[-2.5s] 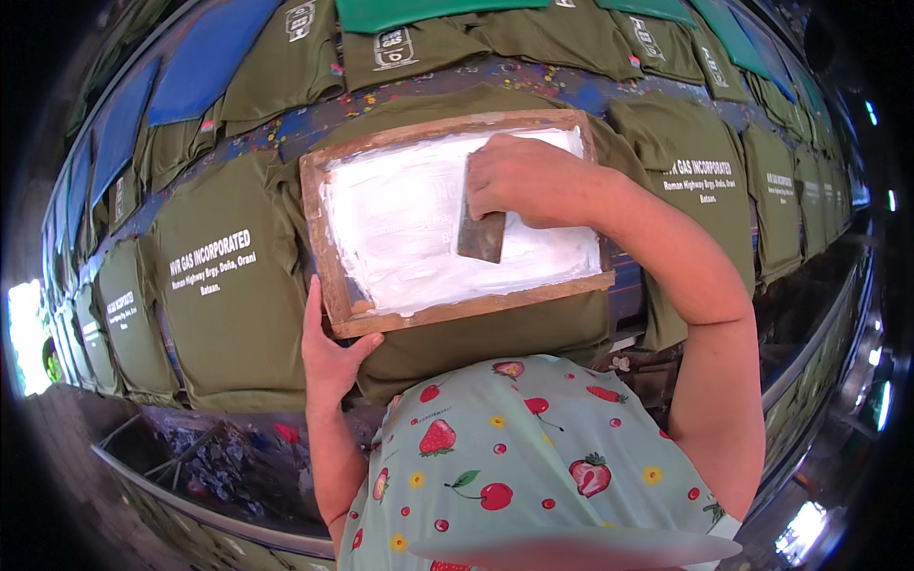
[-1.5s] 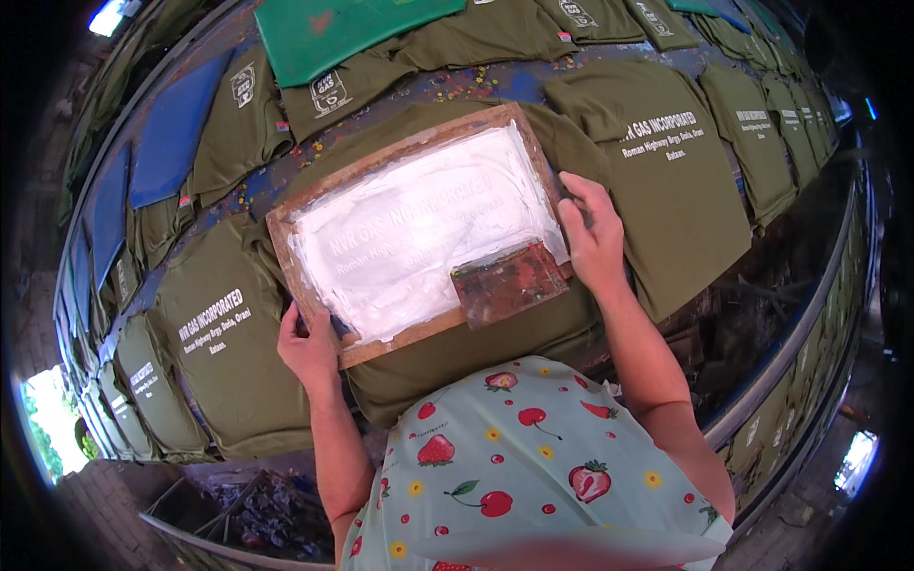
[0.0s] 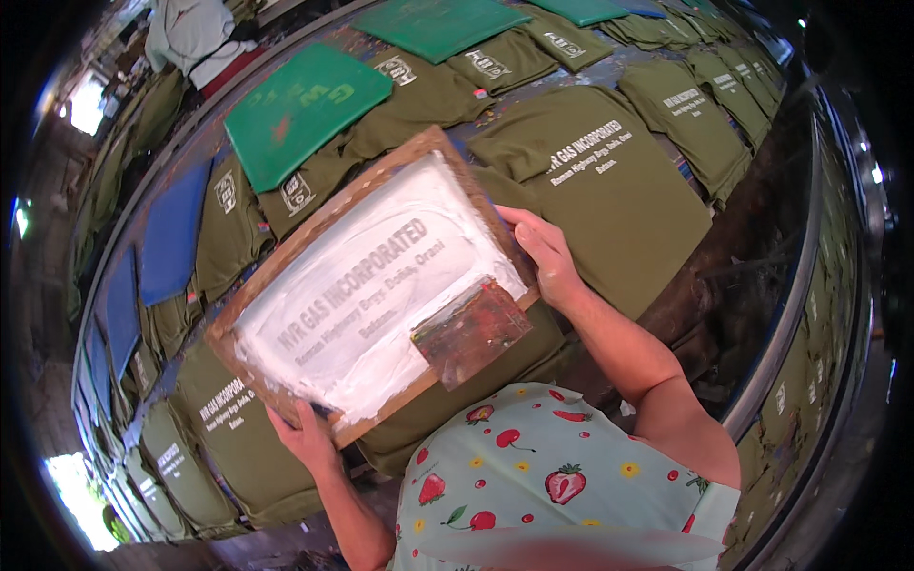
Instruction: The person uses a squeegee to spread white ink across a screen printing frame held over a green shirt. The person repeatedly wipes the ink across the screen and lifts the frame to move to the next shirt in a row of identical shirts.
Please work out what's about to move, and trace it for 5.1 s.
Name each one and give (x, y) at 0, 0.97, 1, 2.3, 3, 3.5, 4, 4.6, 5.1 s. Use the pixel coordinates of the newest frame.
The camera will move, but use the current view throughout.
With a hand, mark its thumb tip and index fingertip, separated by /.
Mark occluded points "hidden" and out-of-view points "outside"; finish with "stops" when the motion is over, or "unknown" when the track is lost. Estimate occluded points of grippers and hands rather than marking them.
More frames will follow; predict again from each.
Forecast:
wooden screen printing frame with white ink: (374, 283) (253, 503) (255, 505) (338, 437) (389, 351) (616, 174) (601, 161) stops
flat paint-stained squeegee: (471, 333) (272, 453) (272, 454) (331, 392) (437, 301) (689, 193) (664, 183) stops
left hand: (301, 401)/(271, 392) outside outside (475, 536)/(454, 535) (490, 508)/(452, 512) (567, 277)/(523, 271) (549, 238)/(510, 224) (555, 243)/(516, 228) (553, 245)/(513, 234)
right hand: (521, 227)/(496, 217) (468, 208)/(462, 175) (470, 205)/(464, 172) (610, 155)/(609, 123) (533, 235)/(506, 200) (706, 129)/(671, 123) (677, 140)/(658, 135) stops

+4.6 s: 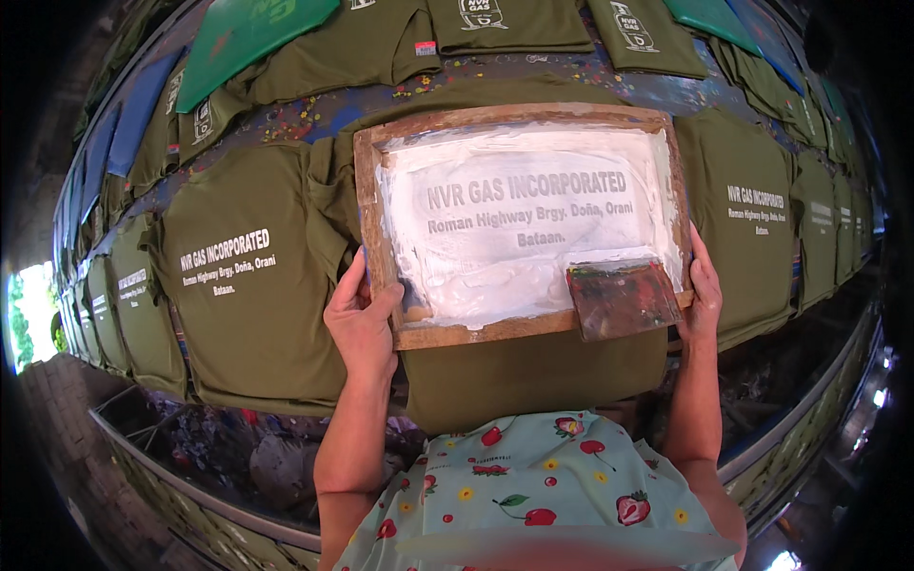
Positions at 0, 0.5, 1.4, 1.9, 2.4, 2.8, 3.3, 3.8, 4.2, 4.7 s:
wooden screen printing frame with white ink: (524, 218) (526, 222) (548, 216) (543, 215) (525, 217) stops
flat paint-stained squeegee: (623, 298) (622, 299) (608, 301) (604, 300) (622, 294) (623, 292) (622, 291) (617, 295) (609, 296) (618, 293)
left hand: (398, 289)/(369, 246) (396, 290)/(363, 250) (379, 291)/(350, 250) (379, 290)/(350, 249) (396, 285)/(364, 244) (400, 282)/(369, 241) (399, 281)/(366, 242) (390, 284)/(360, 244) (379, 289)/(351, 246) (394, 284)/(361, 243)
right hand: (699, 257)/(683, 224) (697, 260)/(682, 226) (685, 256)/(668, 223) (679, 256)/(666, 225) (688, 253)/(678, 221) (689, 253)/(681, 220) (689, 252)/(680, 219) (685, 253)/(674, 219) (677, 256)/(668, 221) (684, 253)/(676, 220)

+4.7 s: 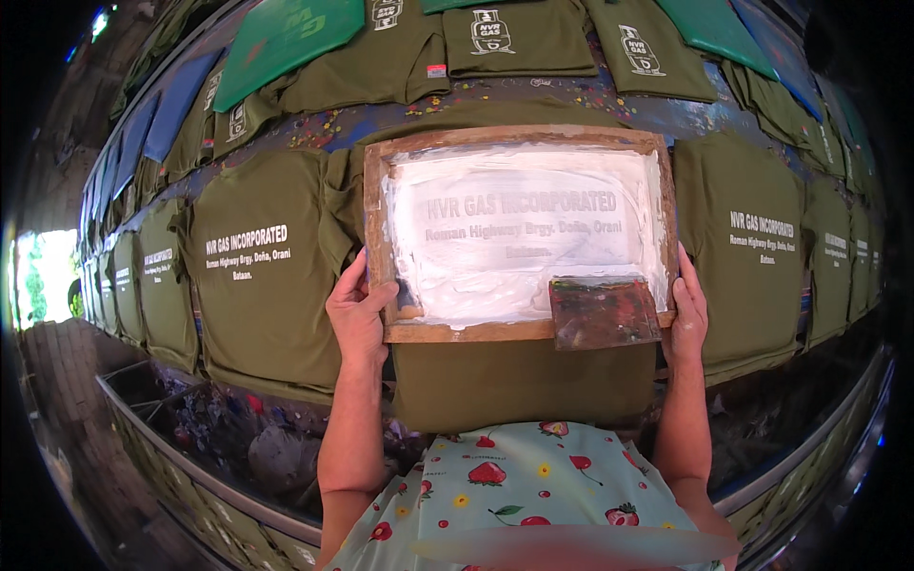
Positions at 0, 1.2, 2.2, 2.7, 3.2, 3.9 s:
flat paint-stained squeegee: (604, 313) (601, 308) (592, 281) stops
left hand: (394, 286)/(369, 246) (393, 282)/(366, 243) (382, 206)/(373, 196) (372, 229)/(374, 204) (374, 204)/(372, 196) (369, 210)/(363, 201)
right hand: (678, 278)/(674, 245) (673, 276)/(679, 245) (637, 302)/(616, 281) stops

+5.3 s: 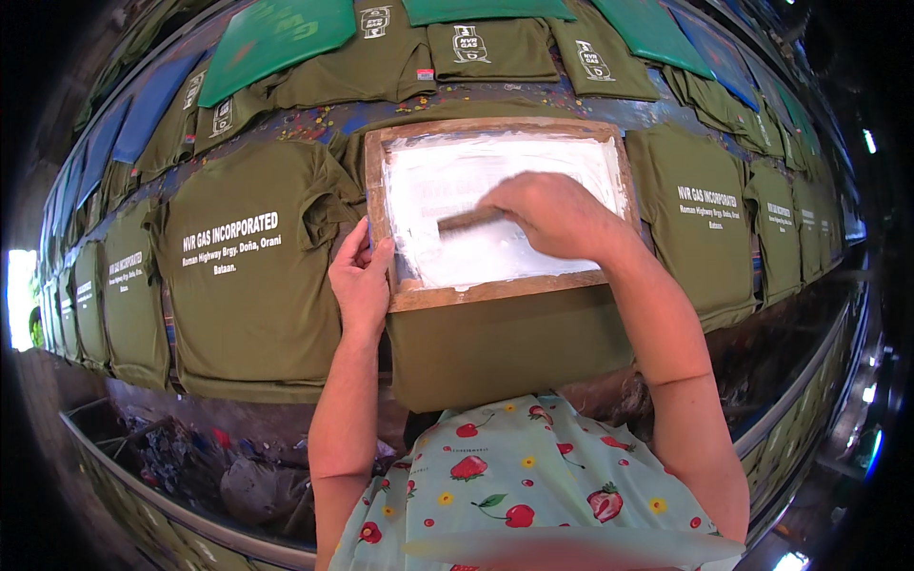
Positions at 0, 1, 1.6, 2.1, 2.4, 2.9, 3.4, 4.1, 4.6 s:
flat paint-stained squeegee: (478, 217) (533, 175) (563, 215) (567, 198) (575, 249) (442, 160) (460, 275) (428, 182) (539, 200)
left hand: (388, 240)/(371, 218) (384, 240)/(366, 219) (374, 247)/(357, 225) (362, 254)/(343, 234) (367, 248)/(349, 228) (384, 237)/(368, 217) (389, 237)/(374, 214) (384, 239)/(369, 217) (370, 244)/(354, 222)
right hand: (522, 216)/(491, 208) (570, 180)/(537, 169) (597, 214)/(570, 204) (605, 209)/(576, 193) (610, 259)/(583, 242) (480, 161)/(449, 151) (505, 280)/(471, 267) (472, 165)/(438, 168) (571, 176)/(546, 186)

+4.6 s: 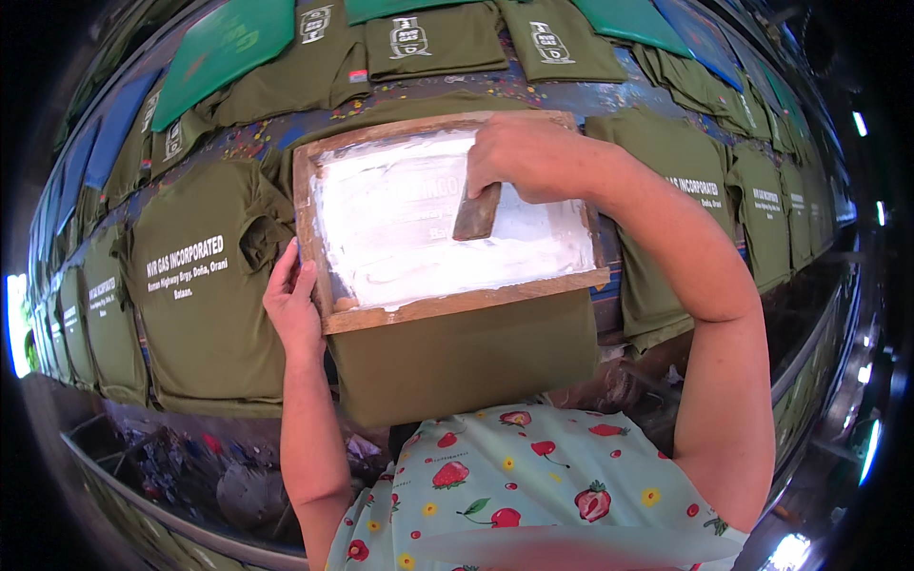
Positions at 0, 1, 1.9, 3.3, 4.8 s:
flat paint-stained squeegee: (478, 204) (377, 165) (364, 153) (381, 163) (525, 254)
left hand: (310, 261)/(296, 239) (321, 251)/(308, 228) (326, 253)/(312, 230) (318, 257)/(305, 235) (304, 257)/(304, 250)
right hand: (515, 174)/(486, 188) (409, 168)/(386, 161) (402, 152)/(378, 142) (426, 164)/(392, 157) (562, 259)/(538, 247)

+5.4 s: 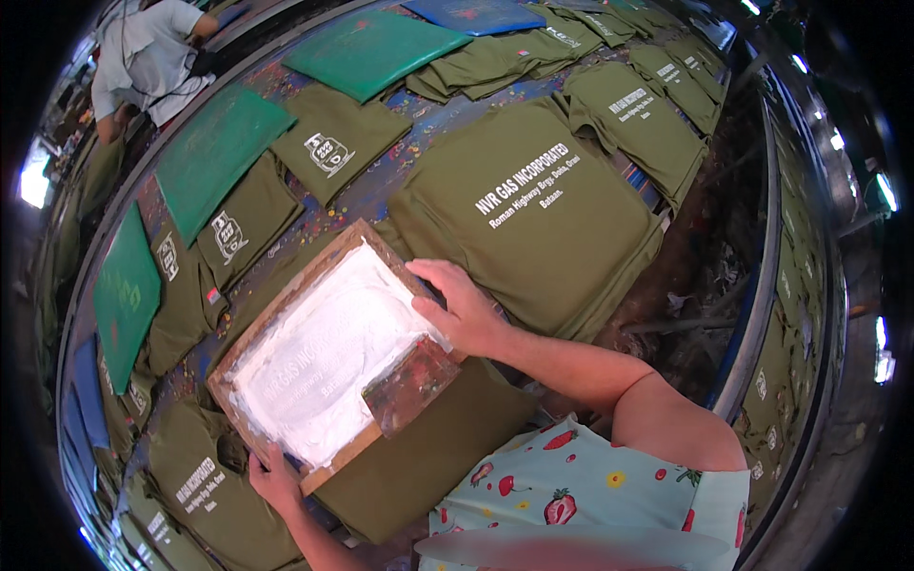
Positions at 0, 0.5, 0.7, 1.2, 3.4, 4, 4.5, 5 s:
wooden screen printing frame with white ink: (336, 357) (328, 352) (324, 350) (319, 350) (661, 231) (659, 227) (659, 224) (634, 203)
flat paint-stained squeegee: (410, 385) (412, 387) (419, 388) (417, 382) (729, 228) (725, 227) (727, 223) (719, 225)
left hand: (271, 446)/(266, 439) (272, 449)/(258, 439) (269, 455)/(250, 449) (264, 456)/(244, 451) (562, 171)/(523, 144) (459, 242)/(413, 223) (631, 321)/(618, 291) (587, 284)/(551, 257)
right hand: (415, 307)/(410, 270) (423, 323)/(414, 281) (437, 323)/(429, 279) (437, 290)/(424, 258) (734, 169)/(713, 159) (732, 168)/(711, 159) (734, 162)/(708, 152) (727, 157)/(704, 149)

